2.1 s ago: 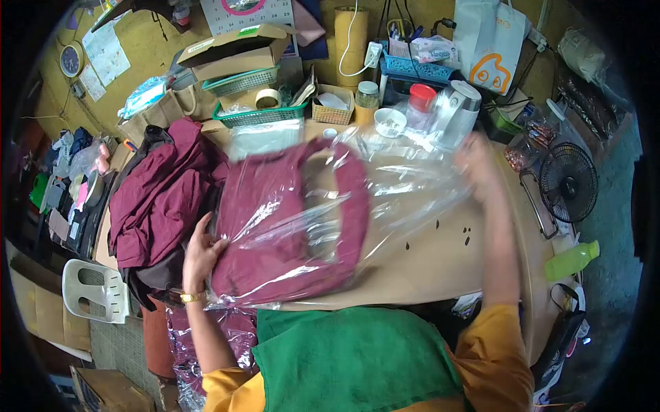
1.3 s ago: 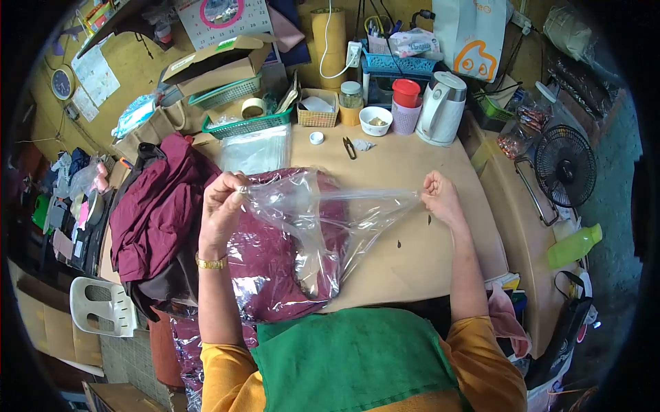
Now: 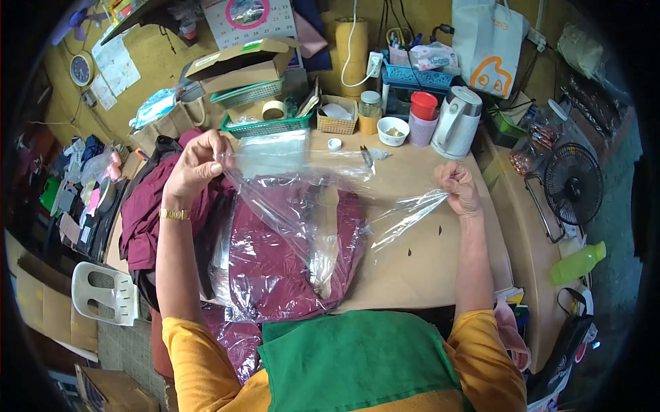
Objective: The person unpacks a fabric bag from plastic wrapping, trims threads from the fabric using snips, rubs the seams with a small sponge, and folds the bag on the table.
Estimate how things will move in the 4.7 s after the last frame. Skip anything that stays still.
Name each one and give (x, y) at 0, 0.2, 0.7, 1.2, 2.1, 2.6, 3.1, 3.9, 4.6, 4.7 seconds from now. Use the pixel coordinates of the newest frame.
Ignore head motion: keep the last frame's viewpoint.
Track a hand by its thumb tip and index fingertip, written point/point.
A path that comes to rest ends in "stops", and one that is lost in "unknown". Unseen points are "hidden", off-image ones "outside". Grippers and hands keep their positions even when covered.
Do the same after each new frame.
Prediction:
maroon fabric bag in clear plastic wrapping: (289, 245) (283, 244) (278, 243) (274, 241) (294, 234) (288, 236) stops
left hand: (216, 167)/(217, 160) (241, 163)/(236, 164) (244, 208)/(234, 202) (192, 182)/(202, 186) (348, 241)/(345, 218) (346, 242)/(347, 236) (347, 255)/(343, 252) (355, 246)/(351, 233) (355, 250)/(351, 244) (356, 252)/(352, 246)
right hand: (446, 183)/(449, 184) (444, 189)/(449, 190) (474, 216)/(468, 214) (467, 183)/(460, 183) (362, 216)/(358, 207) (344, 228)/(343, 216) (371, 210)/(381, 201) (347, 235)/(339, 236) (360, 246)/(364, 242) (359, 245)/(363, 243)

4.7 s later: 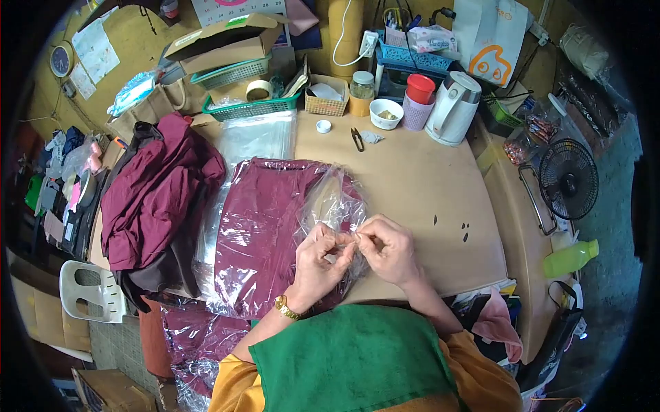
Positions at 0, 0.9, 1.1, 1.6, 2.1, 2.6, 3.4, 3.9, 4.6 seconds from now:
maroon fabric bag in clear plastic wrapping: (274, 232) (276, 232) (277, 231) (280, 231) (297, 228) (304, 223) stops
left hand: (352, 247)/(348, 241) (358, 253)/(354, 239) (354, 253)/(354, 248) (350, 246)/(346, 250) (301, 231)/(288, 203) (296, 243)/(280, 217) stops
right hand: (356, 241)/(360, 239) (362, 238)/(359, 244) (363, 243)/(361, 245) (371, 227)/(373, 234) (465, 174)/(460, 176) (385, 213)/(391, 214) (377, 208)/(381, 210) (488, 183)/(491, 183) (403, 176)/(407, 166)

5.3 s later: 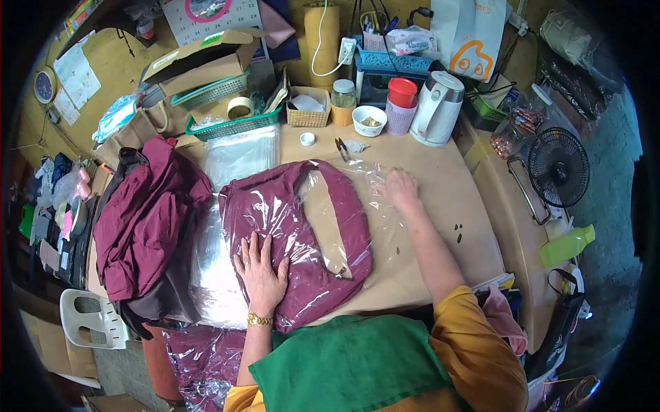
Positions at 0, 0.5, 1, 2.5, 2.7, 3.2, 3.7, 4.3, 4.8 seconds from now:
maroon fabric bag in clear plastic wrapping: (294, 240) (294, 240) (295, 241) (369, 225) (383, 235) (374, 236) (357, 234) (356, 234) (343, 223)
right hand: (382, 182)/(391, 173) (402, 151)/(404, 145) (400, 220)/(407, 220) (444, 204)/(439, 187) (421, 210)/(435, 183) (383, 190)/(390, 167) (352, 196)/(359, 173) (388, 286)/(390, 256) (364, 267)/(370, 237)

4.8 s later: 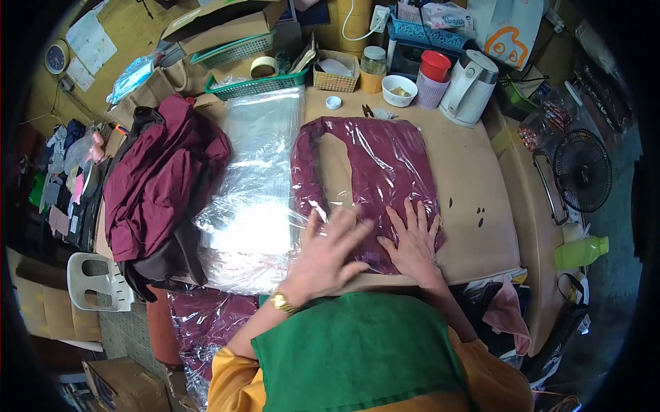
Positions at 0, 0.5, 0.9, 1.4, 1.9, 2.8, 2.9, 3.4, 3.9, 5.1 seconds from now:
maroon fabric bag in clear plastic wrapping: (366, 191) (358, 204) (359, 204) (365, 204) (305, 239) (216, 339) (218, 336) (205, 336) stops
black thread snips: (367, 111) (367, 111) (367, 111) (367, 111) (367, 111) (367, 111) (367, 111) (367, 111) (367, 111) (351, 190)
maroon fabric bag with dark lining: (158, 178) (158, 178) (158, 178) (158, 178) (158, 178) (158, 178) (158, 178) (158, 178) (157, 181) (328, 213)
left hand: (363, 264)/(365, 223) (229, 171)/(213, 160) (223, 171)/(212, 158) (252, 226)/(229, 201) (185, 275)/(183, 258) (212, 307)/(187, 304) (215, 307)/(192, 305) (109, 269)/(108, 271) (101, 184)/(102, 185) (298, 250)/(308, 227)
right hand: (383, 240)/(393, 208) (369, 178)/(375, 152) (358, 170)/(366, 144) (402, 166)/(413, 136) (389, 204)/(381, 184) (250, 329)/(238, 319) (253, 325)/(241, 317) (204, 321)/(199, 314) (375, 141)/(378, 124) (345, 214)/(338, 193)

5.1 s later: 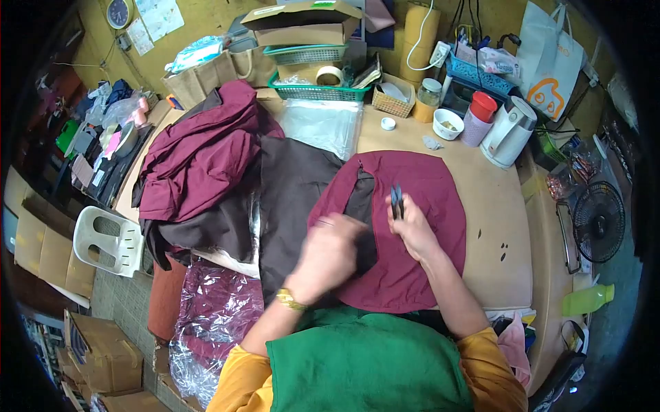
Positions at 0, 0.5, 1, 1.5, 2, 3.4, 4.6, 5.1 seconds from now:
black thread snips: (397, 203) hidden hidden hidden (359, 194) (368, 213) (363, 219) (362, 221)
maroon fabric bag with dark lining: (366, 225) (373, 229) (401, 236) (403, 232) (405, 237) (411, 244) stops
left hand: (345, 245)/(360, 224) (344, 253)/(344, 231) (364, 258)/(357, 240) (319, 187)/(296, 155) (335, 216)/(325, 191) (338, 210)/(341, 205) (339, 216)/(342, 215) (340, 221)/(343, 222)
right hand: (390, 222)/(387, 202) (381, 234)/(380, 218) (369, 231)/(366, 224) (356, 215)/(353, 200) (340, 210)/(350, 207) (352, 213)/(359, 216) (357, 225)/(363, 210) (355, 227)/(362, 218)

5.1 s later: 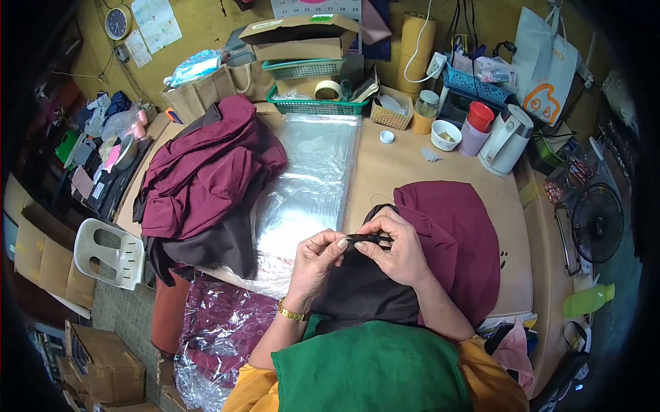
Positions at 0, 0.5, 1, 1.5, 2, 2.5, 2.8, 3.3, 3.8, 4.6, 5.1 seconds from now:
black thread snips: (365, 238) (366, 236) (379, 230) (362, 232) (362, 231) (388, 227) (387, 225) (390, 225) (366, 234) (385, 225) (385, 211)
left hand: (344, 240)/(346, 240) (341, 237)/(344, 238) (327, 229)/(335, 238) (333, 227)/(338, 236) (342, 232)/(344, 238) (341, 233)/(344, 240) (331, 229)/(328, 215) (335, 225)/(340, 232) (329, 220)/(338, 229) (298, 215)/(299, 203) (315, 215)/(321, 226)
right hand: (358, 245)/(364, 236) (354, 243)/(365, 240) (359, 235)/(368, 235) (368, 241)/(368, 226) (370, 240)/(368, 226) (367, 220)/(375, 215) (365, 227)/(373, 229) (369, 225)/(378, 228) (365, 242)/(372, 222) (360, 232)/(374, 229) (371, 211)/(377, 218)

